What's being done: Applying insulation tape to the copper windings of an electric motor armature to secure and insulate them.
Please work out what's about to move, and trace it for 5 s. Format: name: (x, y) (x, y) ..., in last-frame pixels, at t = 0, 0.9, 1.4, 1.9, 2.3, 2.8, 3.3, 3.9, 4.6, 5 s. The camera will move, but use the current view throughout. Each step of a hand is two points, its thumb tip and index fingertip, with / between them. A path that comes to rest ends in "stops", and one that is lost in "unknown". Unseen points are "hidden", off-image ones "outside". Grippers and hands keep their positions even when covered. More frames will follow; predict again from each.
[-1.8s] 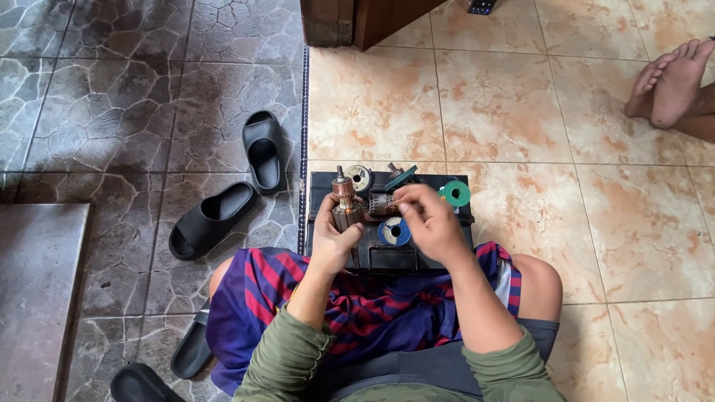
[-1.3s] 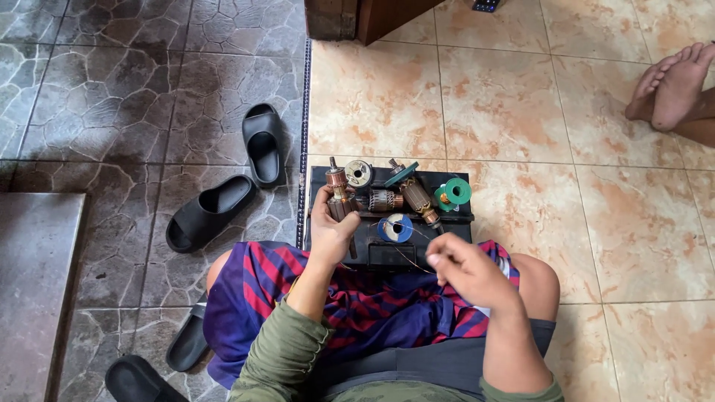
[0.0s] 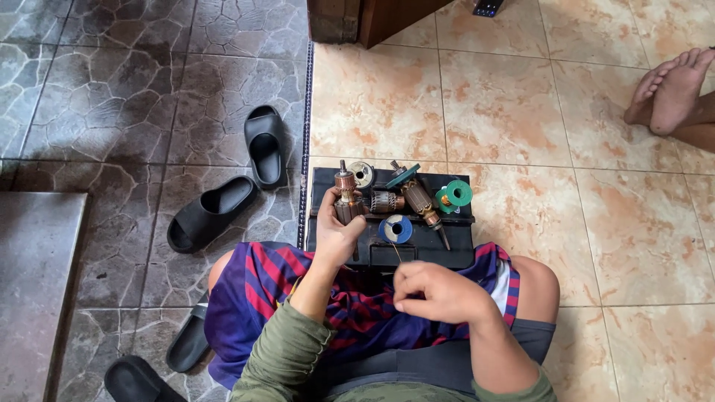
motor armature with copper commutator: (349, 208) (346, 207) (361, 217) (364, 222) (363, 218) (370, 220) (374, 220) (386, 226) stops
thin copper wire: (397, 254) (411, 245) hidden hidden hidden hidden hidden hidden hidden hidden
left hand: (362, 219)/(356, 192) (360, 218)/(352, 191) (373, 227)/(368, 198) (375, 232)/(371, 204) (375, 224)/(367, 200) (363, 217)/(368, 197) (368, 216)/(375, 200) (389, 228)/(390, 212) (394, 249)/(389, 213) (398, 248)/(389, 214)
right hand: (399, 307)/(400, 308) (452, 269)/(445, 271) (425, 236)/(421, 218) (380, 241)/(388, 219) (381, 243)/(382, 241) (382, 243)/(383, 241) (385, 242)/(382, 237) (398, 242)/(393, 246) stops

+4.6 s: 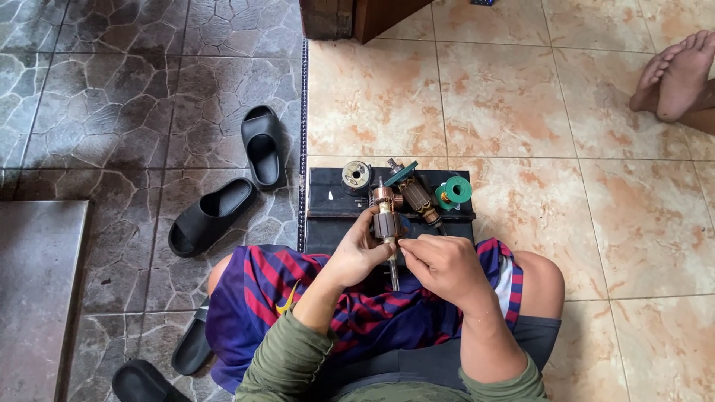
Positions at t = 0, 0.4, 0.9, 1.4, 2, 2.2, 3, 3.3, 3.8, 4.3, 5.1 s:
motor armature with copper commutator: (387, 226) (387, 228) (390, 231) (388, 232) (381, 236) (374, 234) (373, 228) (378, 228) (384, 230) (381, 222) (390, 230)
left hand: (394, 248)/(389, 212) (398, 247)/(389, 213) (402, 251)/(395, 217) (396, 243)/(399, 218) (382, 228)/(391, 216) (374, 224)/(384, 213) (370, 209)/(382, 205) (381, 214)/(387, 208) (383, 223)/(396, 209) (376, 214)/(383, 200) (390, 225)/(400, 209)
right hand: (407, 243)/(399, 244) (403, 240)/(397, 242) (401, 233)/(397, 235) (399, 226)/(398, 227) (393, 225)/(393, 227) (390, 232)/(386, 232) (383, 248)/(382, 244) (383, 250)/(380, 246) (392, 229)/(392, 226) (392, 249)/(394, 251) (398, 231)/(401, 229)

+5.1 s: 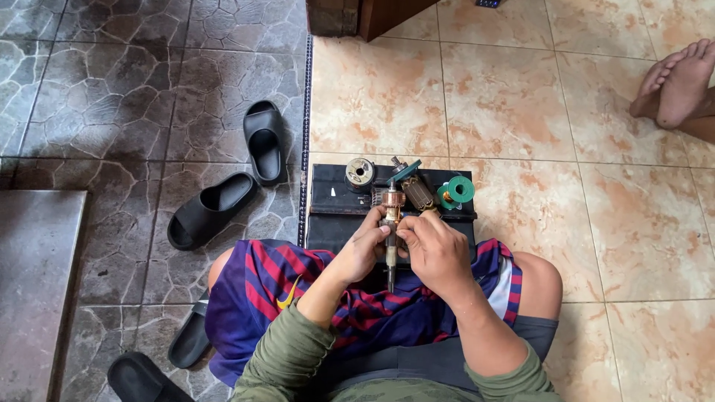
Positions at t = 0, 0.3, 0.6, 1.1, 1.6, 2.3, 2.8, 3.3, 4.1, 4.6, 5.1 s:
motor armature with copper commutator: (391, 229) (389, 234) (388, 237) (374, 230) (374, 224) (384, 230) (381, 236) (376, 236) (371, 226) (381, 227) (384, 228)
left hand: (391, 224)/(401, 208) (388, 230)/(400, 214) (388, 229)/(400, 215) (376, 219)/(384, 211) (371, 206)/(381, 203) (390, 218)/(400, 217) (384, 228)/(394, 215) (379, 223)/(389, 212) (366, 210)/(376, 205) (381, 215)/(387, 213) (383, 218)/(392, 208)
right hand: (399, 229)/(401, 228) (398, 222)/(400, 222) (400, 221)/(400, 223) (390, 232)/(387, 231) (387, 241)/(387, 239) (391, 235)/(393, 231) (391, 223)/(395, 225) (390, 229)/(392, 231) (381, 243)/(379, 244) (389, 242)/(388, 239) (388, 234)/(388, 232)

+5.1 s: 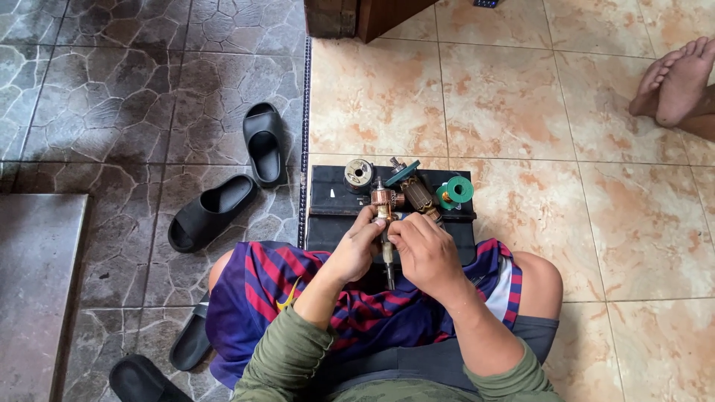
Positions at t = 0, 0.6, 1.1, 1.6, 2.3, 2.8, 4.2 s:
left hand: (383, 218)/(393, 208) (385, 221)/(393, 213) (390, 217)/(401, 209) (385, 224)/(393, 214) (374, 219)/(383, 210) (367, 209)/(373, 203) (380, 221)/(382, 209)
right hand: (389, 234)/(388, 231) (389, 239)/(390, 240) (392, 228)/(394, 228) (393, 223)/(396, 222) (385, 234)/(384, 233) (383, 246)/(382, 248) (384, 247)/(380, 250)

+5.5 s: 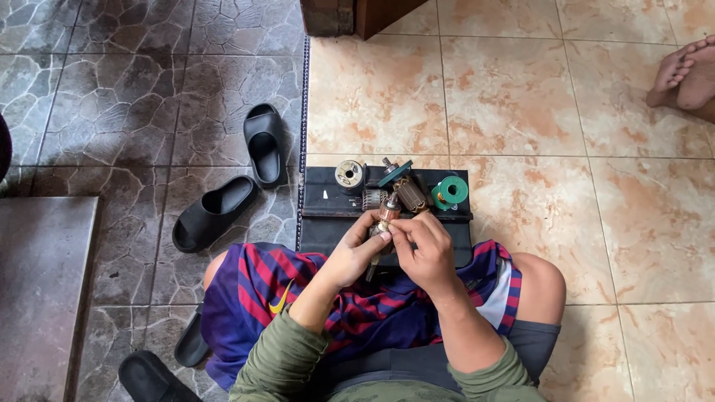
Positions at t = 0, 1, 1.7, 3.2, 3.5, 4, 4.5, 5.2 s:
motor armature with copper commutator: (381, 234) (358, 225) (358, 220) (349, 212) (350, 213) (352, 215) (363, 231) (368, 237)
thin copper wire: hidden (385, 204) (395, 211) (392, 236) (380, 241) (399, 209) (388, 221) (396, 227)
left hand: (386, 234)/(392, 217) (354, 213)/(367, 200) (353, 211)/(364, 197) (337, 205)/(352, 192) (340, 205)/(353, 192) (341, 207)/(356, 194) (351, 217)/(371, 209) (355, 225)/(381, 207)
right hand: (391, 224)/(390, 223) (408, 204)/(403, 201) (424, 205)/(422, 205) (414, 249)/(418, 233) (402, 263)/(396, 265) (434, 203)/(429, 202) (406, 223)/(403, 224) (410, 233)/(412, 231)

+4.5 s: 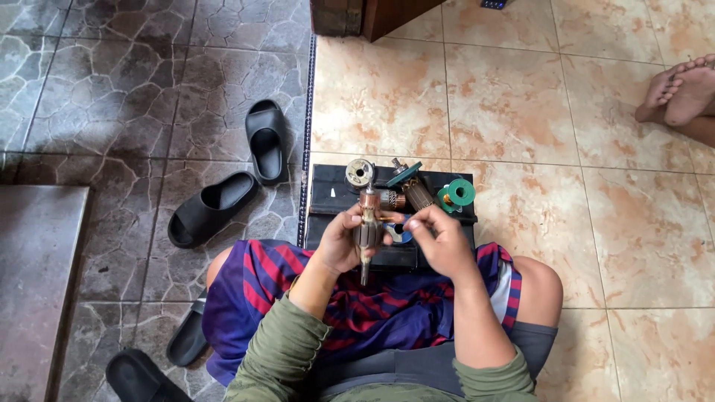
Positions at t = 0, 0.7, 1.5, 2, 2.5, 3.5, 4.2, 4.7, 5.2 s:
motor armature with copper commutator: (368, 231) (374, 237) (374, 236) (369, 237) (372, 238) (354, 218) (362, 226) stops
thin copper wire: (391, 222) (400, 228) hidden hidden hidden (401, 216) (386, 207) (383, 218) (384, 225)
left hand: (356, 218)/(376, 209) (361, 225)/(387, 208) (362, 221)/(379, 218) (359, 221)/(380, 218) (365, 222)/(386, 215) (343, 207)/(360, 193) (349, 213)/(366, 206) (355, 216)/(371, 211) (353, 216)/(369, 211)
right hand: (409, 224)/(407, 226) (415, 234)/(416, 232) (417, 237)/(415, 207) (403, 232)/(396, 215) (410, 225)/(406, 221) (443, 222)/(439, 223) (411, 229)/(414, 196) (421, 233)/(391, 205) (412, 232)/(399, 206)

